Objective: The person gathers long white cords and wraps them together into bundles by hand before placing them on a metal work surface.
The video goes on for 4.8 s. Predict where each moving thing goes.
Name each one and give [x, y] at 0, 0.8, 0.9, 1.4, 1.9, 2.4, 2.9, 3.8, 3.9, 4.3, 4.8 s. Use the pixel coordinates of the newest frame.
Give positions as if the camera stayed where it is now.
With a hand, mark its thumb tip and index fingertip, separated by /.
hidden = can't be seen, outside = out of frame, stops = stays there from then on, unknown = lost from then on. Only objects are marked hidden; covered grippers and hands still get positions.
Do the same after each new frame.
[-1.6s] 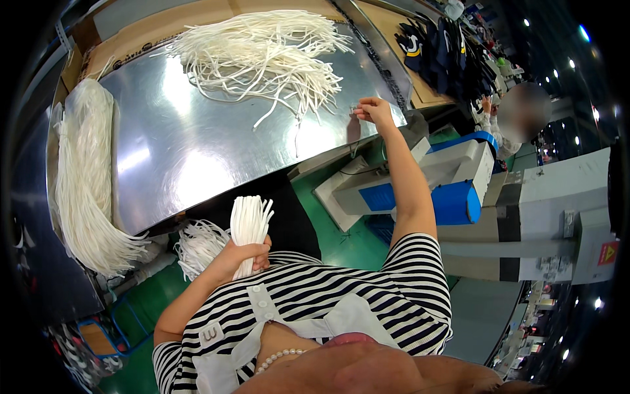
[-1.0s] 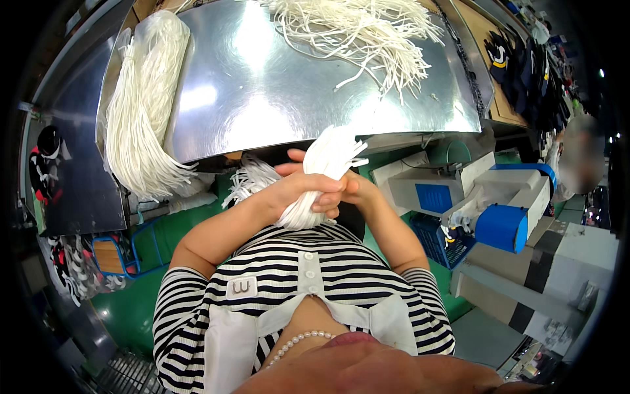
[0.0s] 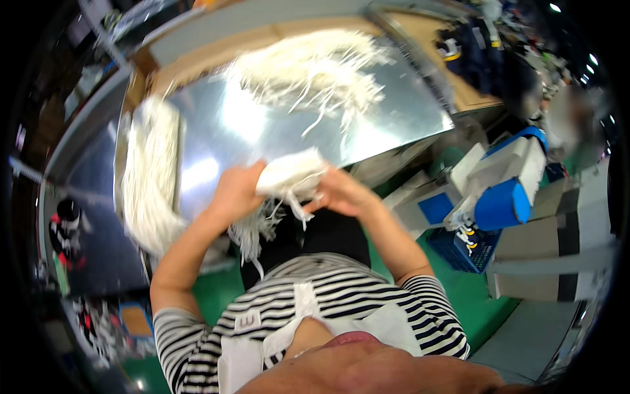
bundle of white cords: [281, 179] [231, 172] [222, 177] [274, 188] [275, 188] [250, 180] [274, 197] [266, 175] [264, 177] [266, 174] [280, 178]
left hand: [265, 187]/[265, 176] [218, 129]/[220, 136] [221, 131]/[223, 137] [261, 174]/[257, 172] [262, 172]/[256, 169] [241, 153]/[236, 143] [264, 181]/[258, 174] [264, 153]/[255, 150] [261, 151]/[256, 144] [268, 153]/[264, 144] [283, 169]/[268, 159]
right hand: [322, 177]/[299, 159] [302, 290]/[283, 294] [291, 235]/[271, 216] [289, 175]/[280, 167] [303, 167]/[286, 171] [309, 164]/[308, 156] [290, 177]/[284, 172] [284, 229]/[262, 224] [289, 207]/[274, 189] [280, 209]/[271, 215] [306, 165]/[300, 153]

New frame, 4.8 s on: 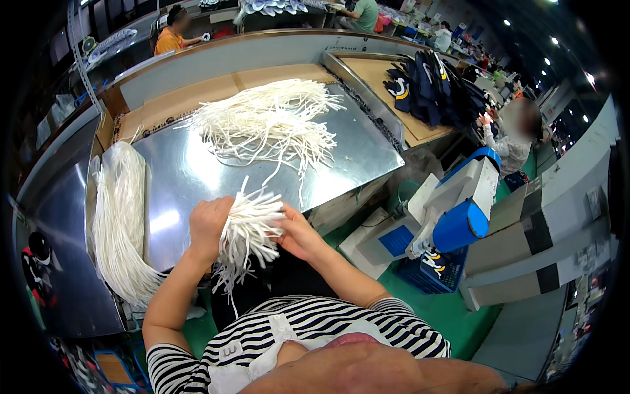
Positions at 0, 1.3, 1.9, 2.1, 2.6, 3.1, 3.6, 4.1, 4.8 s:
bundle of white cords: [244, 229] [238, 238] [227, 240] [229, 239] [226, 243] [227, 249] [220, 248] [225, 258] [242, 254]
left hand: [246, 220]/[232, 211] [239, 220]/[250, 215] [231, 226]/[239, 216] [231, 224]/[240, 219] [225, 226]/[235, 221] [223, 232]/[231, 236] [220, 242]/[226, 231] [233, 242]/[240, 240] [238, 252]/[250, 243]
right hand: [267, 216]/[261, 204] [280, 213]/[279, 213] [261, 231]/[257, 212] [262, 219]/[259, 215] [250, 254]/[248, 256] [260, 226]/[253, 229] [272, 240]/[264, 244] [263, 226]/[253, 226] [306, 216]/[300, 213]

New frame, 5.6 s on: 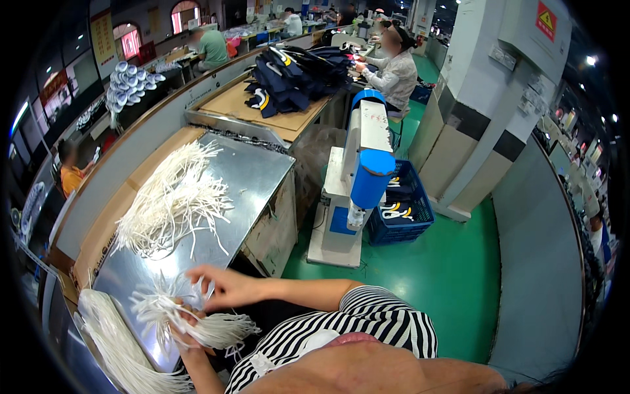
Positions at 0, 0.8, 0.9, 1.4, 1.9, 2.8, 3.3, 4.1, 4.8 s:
bundle of white cords: [192, 320] [204, 310] [202, 314] [198, 320] [190, 313] [185, 303] [189, 303] [178, 307] [186, 298]
left hand: [173, 307]/[180, 299] [209, 306]/[208, 303] [193, 308]/[196, 305] [186, 302]/[195, 300] [173, 304]/[180, 298] [194, 293]/[187, 281] [192, 296]/[181, 286] [183, 293]/[186, 287] [190, 284]/[178, 277]
right hand: [207, 301]/[190, 279] [203, 283]/[203, 278] [204, 295]/[206, 291] [224, 324]/[217, 327] [215, 315]/[209, 313] [195, 267]/[197, 290] [199, 284]/[195, 284] [194, 282]/[188, 280] [216, 300]/[211, 296]

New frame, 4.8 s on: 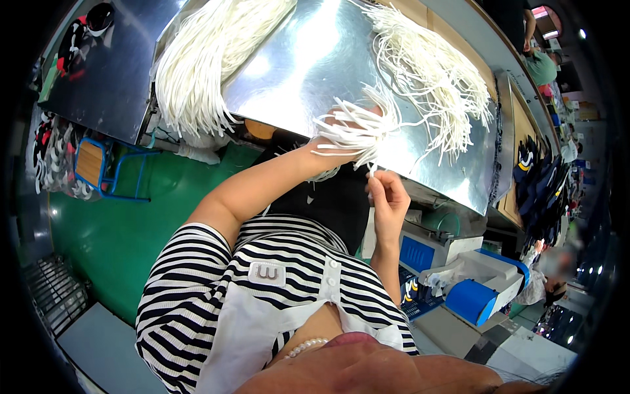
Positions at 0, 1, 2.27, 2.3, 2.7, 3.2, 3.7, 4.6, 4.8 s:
bundle of white cords: [359, 133] [360, 147] [363, 172] [363, 173] [356, 164] [353, 163] [368, 156] [364, 149] [369, 161]
left hand: [378, 135]/[384, 121] [376, 139]/[372, 136] [370, 164]/[371, 153] [370, 164]/[371, 153] [365, 160]/[364, 149] [368, 157]/[364, 147] [367, 144]/[369, 136] [366, 148]/[361, 136] [368, 157]/[364, 146]
right hand: [373, 182]/[375, 172] [422, 171]/[413, 159] [425, 170]/[418, 165] [427, 173]/[419, 168] [418, 189]/[409, 178] [410, 178]/[424, 164] [408, 165]/[409, 156] [438, 163]/[425, 153] [395, 151]/[389, 142]

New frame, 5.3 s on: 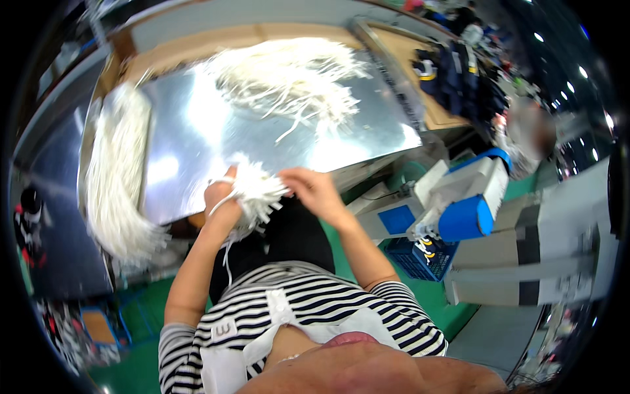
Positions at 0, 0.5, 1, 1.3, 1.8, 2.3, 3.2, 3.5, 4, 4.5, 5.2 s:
bundle of white cords: [252, 194] [250, 193] [262, 196] [258, 192] [238, 191] [263, 204] [239, 189] [237, 193] [243, 197] [248, 205] [225, 192]
thin rubber band: hidden [365, 127] [365, 127] [365, 127] [365, 127] [365, 127] [365, 127] [365, 127] [365, 127] [357, 126] [346, 126]
left hand: [255, 184]/[244, 172] [252, 179]/[244, 170] [263, 190]/[252, 184] [260, 188]/[247, 182] [238, 178]/[234, 173] [256, 194]/[254, 186] [233, 174]/[249, 170] [231, 172]/[243, 170] [236, 174]/[251, 178] [243, 192]/[258, 188] [196, 156]/[197, 160]
right hand: [289, 182]/[282, 174] [282, 197]/[277, 194] [272, 183]/[273, 172] [287, 172]/[284, 159] [287, 210]/[275, 207] [302, 169]/[300, 169] [260, 194]/[255, 177] [284, 162]/[282, 153] [281, 171]/[279, 161] [276, 172]/[274, 170] [346, 126]/[345, 124]

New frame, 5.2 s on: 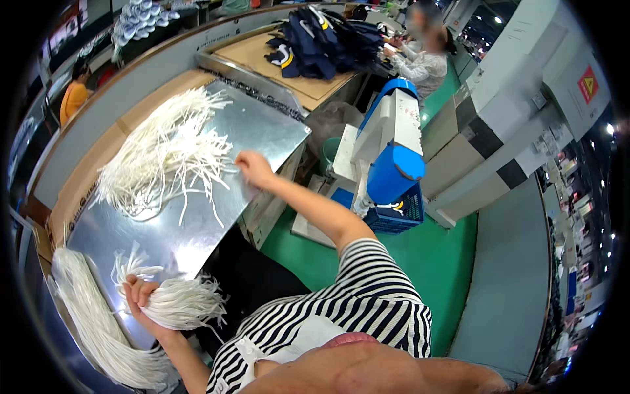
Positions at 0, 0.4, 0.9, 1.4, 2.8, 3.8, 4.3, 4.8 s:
bundle of white cords: [167, 295] [197, 276] [188, 290] [187, 291] [193, 287] [243, 328] [237, 320] [216, 265]
thin rubber band: [239, 164] [200, 261] [204, 272] [203, 279] [229, 266] [244, 304] [244, 295] [219, 249]
left hand: [130, 280]/[132, 284] [196, 262]/[199, 261] [188, 276]/[190, 277] [183, 274]/[185, 272] [205, 277]/[207, 278] [264, 330]/[260, 329] [250, 326]/[253, 326] [219, 281]/[206, 257]
right hand: [239, 165]/[237, 162] [198, 254]/[198, 253] [209, 256]/[207, 252] [211, 275]/[210, 274] [236, 291]/[200, 256] [259, 311]/[219, 311] [261, 298]/[237, 295] [241, 246]/[230, 237]

